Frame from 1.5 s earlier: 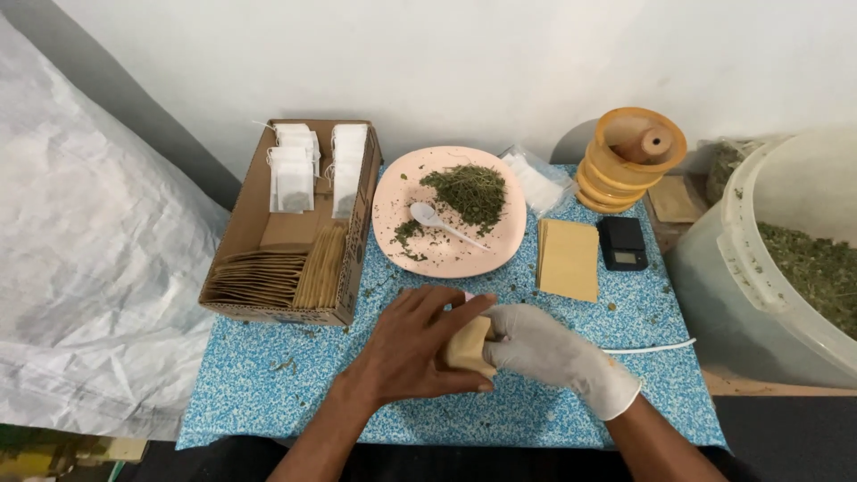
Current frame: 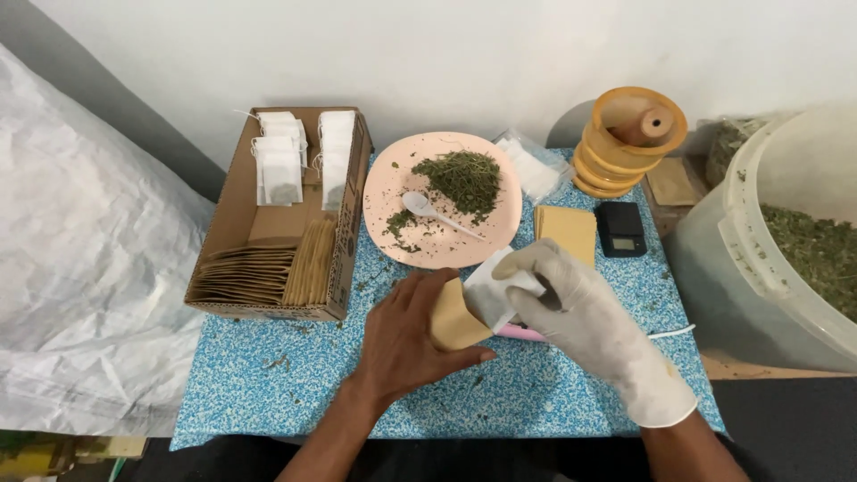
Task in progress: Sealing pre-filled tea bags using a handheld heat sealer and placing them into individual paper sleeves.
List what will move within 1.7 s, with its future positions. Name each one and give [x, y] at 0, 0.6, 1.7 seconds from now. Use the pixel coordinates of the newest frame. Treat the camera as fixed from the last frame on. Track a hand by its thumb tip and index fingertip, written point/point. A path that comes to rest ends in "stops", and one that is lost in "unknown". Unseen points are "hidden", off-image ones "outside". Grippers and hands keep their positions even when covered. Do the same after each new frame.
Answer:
white filled tea bag: [495, 289] [474, 281] [466, 296]
left hand: [489, 355]/[455, 272] [489, 338]/[445, 265] [479, 318]/[431, 274]
right hand: [517, 292]/[499, 269] [492, 290]/[466, 283] [478, 301]/[467, 288]

